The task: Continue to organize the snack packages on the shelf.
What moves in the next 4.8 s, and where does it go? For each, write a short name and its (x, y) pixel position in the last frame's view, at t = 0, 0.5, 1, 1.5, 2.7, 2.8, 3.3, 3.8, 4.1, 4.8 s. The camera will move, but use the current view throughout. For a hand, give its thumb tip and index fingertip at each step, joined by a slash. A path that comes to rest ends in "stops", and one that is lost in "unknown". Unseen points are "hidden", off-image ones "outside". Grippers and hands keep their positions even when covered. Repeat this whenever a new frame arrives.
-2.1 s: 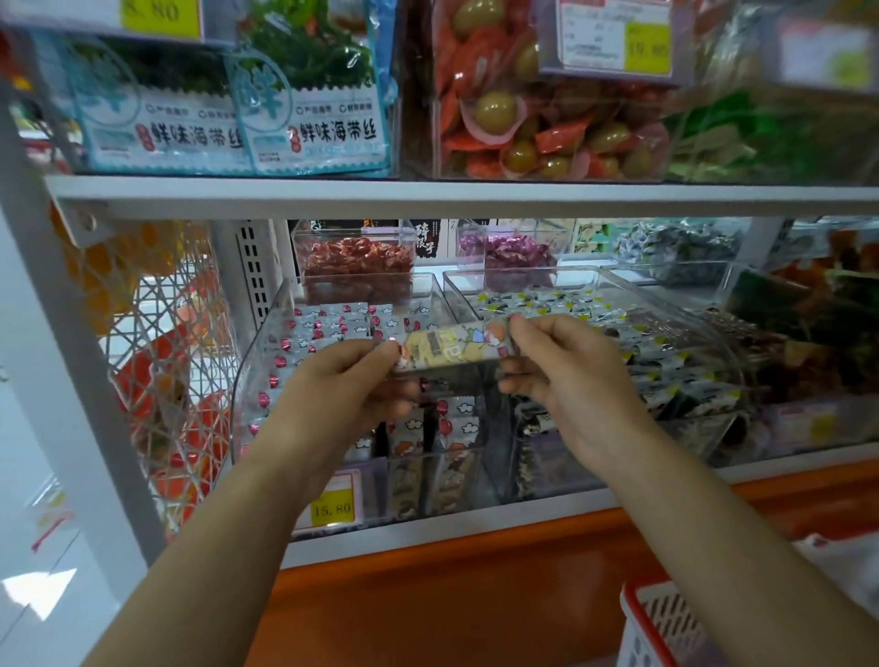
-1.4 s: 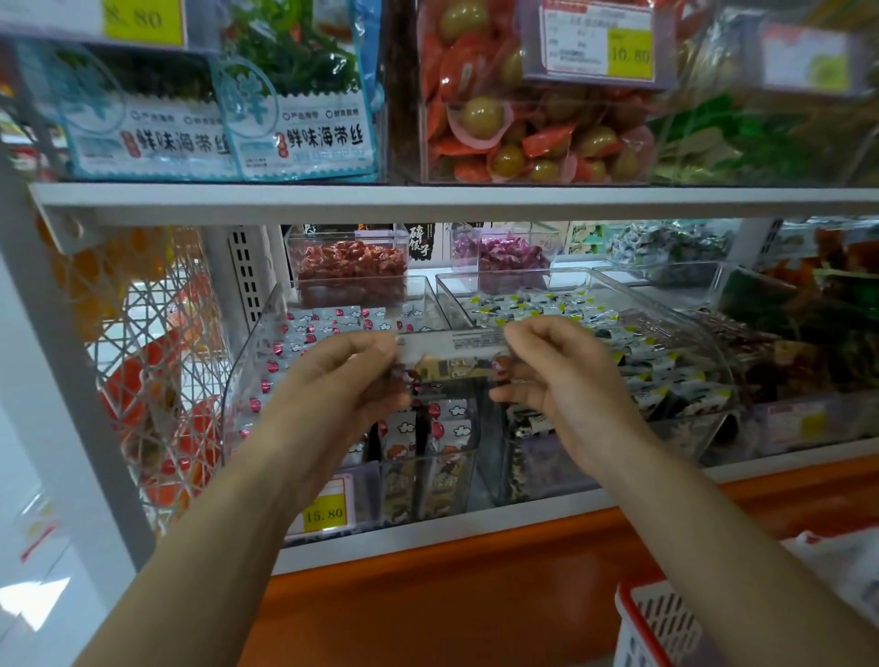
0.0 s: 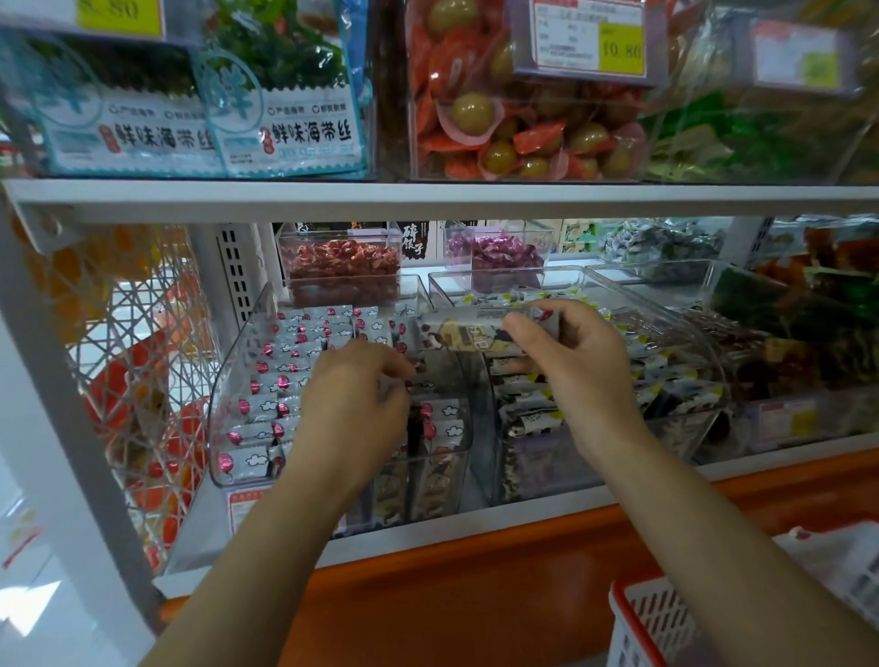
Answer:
small cartoon-printed snack packet: (478, 331) (454, 339) hidden hidden hidden hidden hidden hidden hidden hidden
small cartoon-printed snack packet: hidden hidden hidden hidden (446, 356) (445, 355) (442, 352) (444, 365) (460, 375) (490, 316)
left hand: (396, 369)/(416, 362) (383, 411)/(441, 410) (341, 409)/(413, 394) (331, 377)/(380, 366) (380, 346)/(393, 347) (383, 343)/(389, 350) (383, 329)/(401, 348) (408, 356)/(413, 324) (429, 369)/(431, 343) (393, 352)/(404, 330)
right hand: (509, 319)/(512, 309) (442, 309)/(460, 294) (415, 379)/(439, 381) (421, 324)/(408, 326) (504, 331)/(507, 349) (506, 334)/(510, 350) (502, 337)/(505, 341) (482, 343)/(476, 340) (492, 334)/(494, 359) (502, 316)/(507, 309)

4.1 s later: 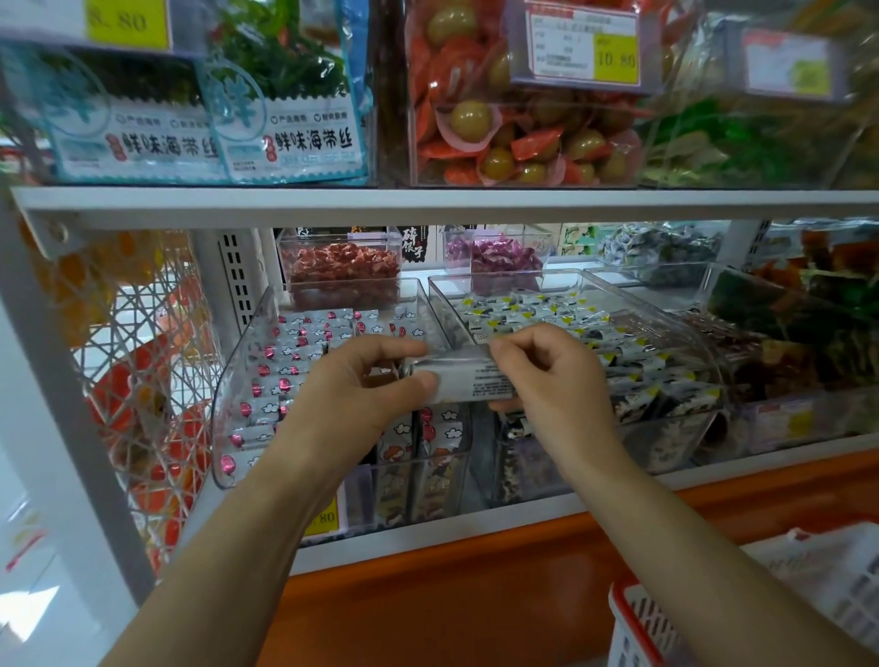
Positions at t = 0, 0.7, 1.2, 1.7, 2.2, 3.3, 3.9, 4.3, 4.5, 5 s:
small cartoon-printed snack packet: (459, 377) (489, 319) (446, 315) (419, 331) (411, 341) (418, 342) hidden hidden hidden hidden
small cartoon-printed snack packet: hidden hidden hidden hidden hidden hidden hidden hidden (405, 323) (440, 333)
left hand: (429, 371)/(430, 345) (393, 355)/(404, 332) (384, 399)/(423, 379) (378, 388)/(427, 369) (358, 394)/(412, 382) (372, 396)/(420, 367) (324, 371)/(376, 348) (338, 362)/(374, 351) (344, 355)/(376, 340) (380, 339)/(395, 339)
right hand: (491, 337)/(493, 361) (501, 319)/(506, 312) (436, 299)/(448, 274) (394, 331)/(405, 295) (397, 354)/(403, 323) (406, 353)/(403, 315) (422, 318)/(408, 329) (412, 321)/(408, 328) (409, 286)/(415, 291) (486, 311)/(487, 319)

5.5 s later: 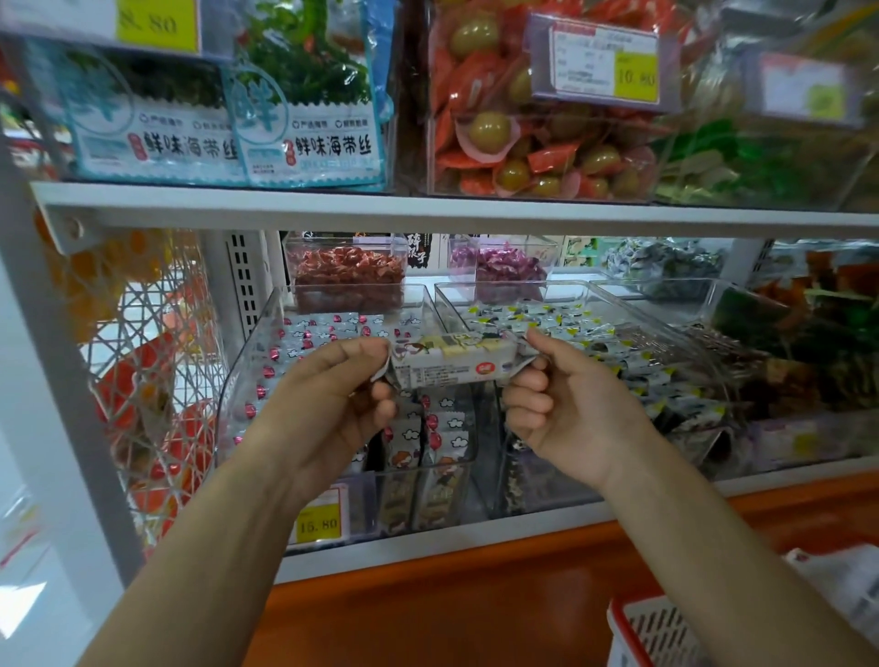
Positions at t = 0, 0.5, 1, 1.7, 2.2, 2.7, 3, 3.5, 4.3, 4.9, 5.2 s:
small cartoon-printed snack packet: (455, 362) (441, 371) (459, 382) (457, 389) (449, 363) (423, 325) hidden hidden hidden hidden hidden
left hand: (387, 348)/(396, 346) (387, 332)/(390, 370) (422, 365)/(436, 345) (428, 355)/(434, 372) (394, 331)/(414, 351) (415, 379)/(413, 362) (400, 377)/(400, 359) (388, 379)/(380, 349) (386, 350)/(404, 359) (387, 346)/(393, 365) (417, 378)/(425, 373)
right hand: (522, 331)/(538, 366) (498, 355)/(503, 363) (488, 357)/(480, 371) (486, 340)/(490, 380) (472, 373)/(472, 334) (414, 320)/(418, 299) (422, 335)/(408, 343) (418, 318)/(411, 316) (492, 337)/(494, 352) (512, 342)/(514, 360) (515, 340)/(496, 340)

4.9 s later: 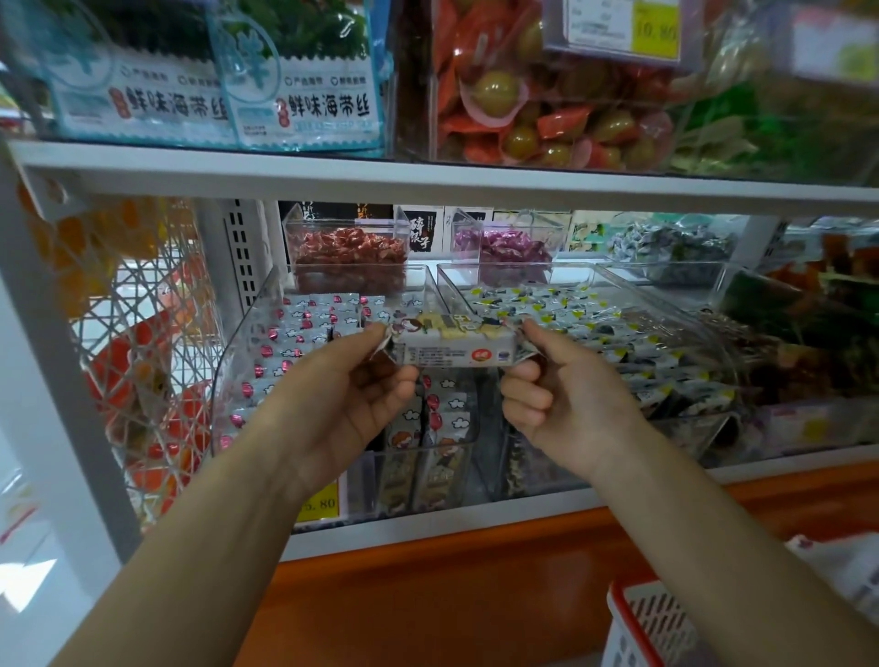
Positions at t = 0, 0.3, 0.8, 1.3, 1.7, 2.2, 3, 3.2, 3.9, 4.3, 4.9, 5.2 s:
small cartoon-printed snack packet: (452, 344) (452, 341) (464, 330) (459, 343) (457, 362) (474, 365) (418, 303) hidden hidden hidden hidden hidden
small cartoon-printed snack packet: hidden hidden hidden hidden hidden hidden hidden hidden (411, 301) (450, 302) (444, 346) (453, 346)
left hand: (387, 324)/(392, 342) (417, 355)/(425, 351) (407, 333)/(427, 332) (396, 325)/(421, 320) (423, 354)/(437, 335) (441, 359)/(462, 340) (403, 355)/(403, 335) (403, 354)/(404, 332) (387, 348)/(390, 328) (371, 311)/(362, 276) (364, 322)/(391, 352) (374, 325)/(400, 324)
right hand: (516, 321)/(518, 339) (519, 319)/(499, 318) (516, 313)/(489, 325) (515, 334)/(502, 317) (488, 333)/(511, 329) (497, 332)/(504, 328) (409, 299)/(409, 271) (411, 310)/(403, 311) (412, 270)/(409, 270) (499, 258)/(498, 267) (508, 325)/(495, 339) (513, 331)/(507, 344)

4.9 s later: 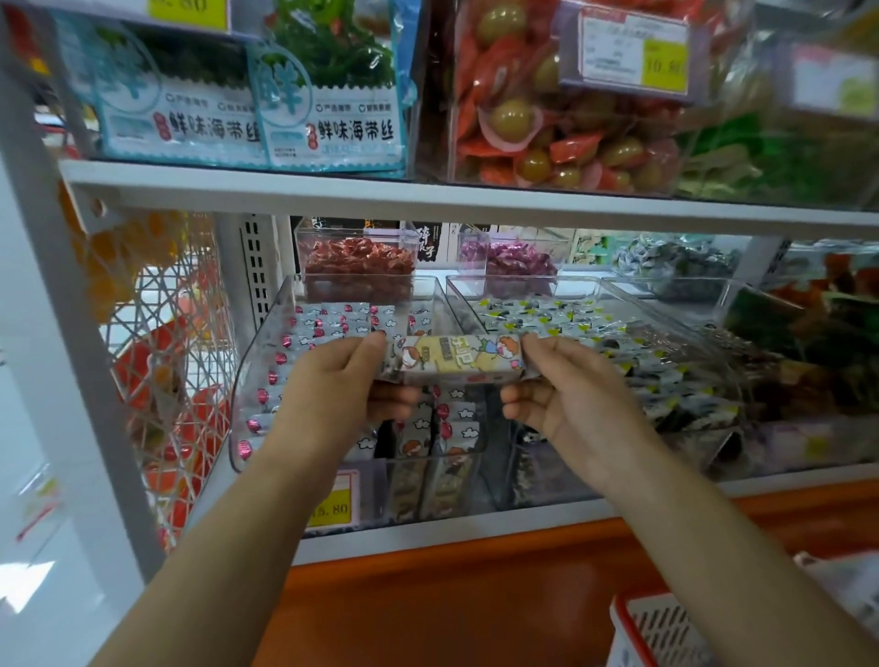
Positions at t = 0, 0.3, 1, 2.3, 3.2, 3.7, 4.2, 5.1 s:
small cartoon-printed snack packet: (456, 358) (464, 358) (484, 350) (468, 376) (472, 275) (427, 292) hidden hidden
left hand: (379, 333)/(405, 362) (389, 336)/(414, 335) (427, 365)/(437, 356) (432, 346)/(448, 360) (433, 311)/(418, 341) (435, 329)/(431, 345) (411, 342)/(399, 342) (403, 350)/(390, 309)
right hand: (518, 338)/(505, 352) (522, 344)/(516, 356) (541, 329)/(528, 335) (487, 354)/(481, 351) (485, 260)/(497, 266) (422, 281)/(425, 270) (425, 282)/(415, 282) (495, 296)/(506, 309)

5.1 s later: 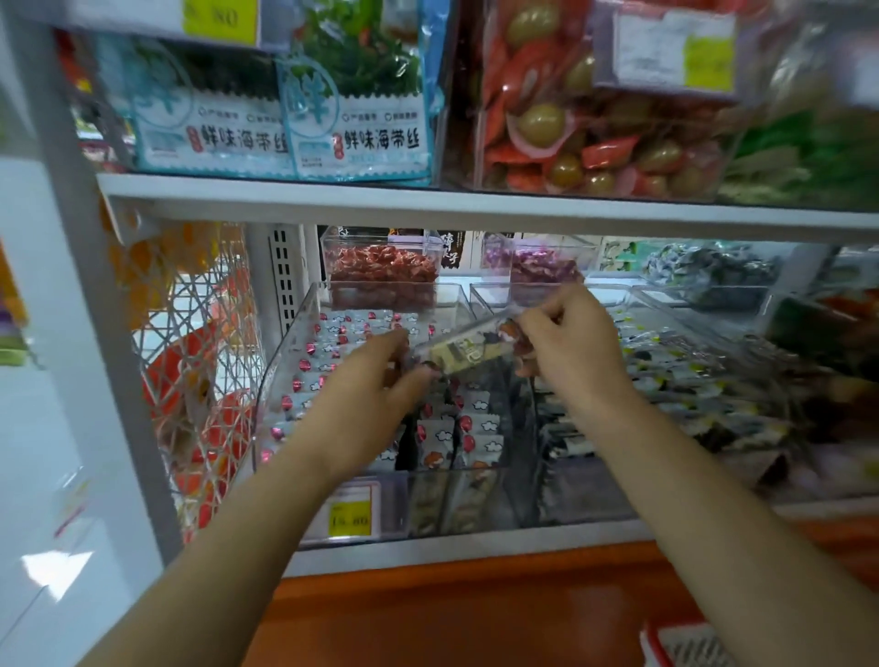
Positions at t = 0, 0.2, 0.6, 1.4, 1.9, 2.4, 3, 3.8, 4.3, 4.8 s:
small cartoon-printed snack packet: (466, 348) (467, 363) (474, 365) (474, 371) (493, 384) (480, 386) (473, 375) (480, 355) (494, 272) (461, 281)
left hand: (426, 360)/(414, 317) (418, 359)/(425, 349) (406, 339)/(431, 367) (420, 358)/(439, 350) (465, 394)/(476, 331) (444, 352)/(463, 374) (428, 348)/(447, 365) (431, 345)/(454, 349) (454, 321)/(443, 336) (452, 325)/(450, 336)
right hand: (521, 305)/(532, 319) (524, 342)/(524, 351) (539, 341)/(535, 369) (528, 350)/(534, 363) (525, 346)/(528, 368) (513, 352)/(511, 359) (536, 343)/(532, 365) (514, 358)/(522, 317) (505, 267)/(519, 269) (466, 272)/(478, 257)

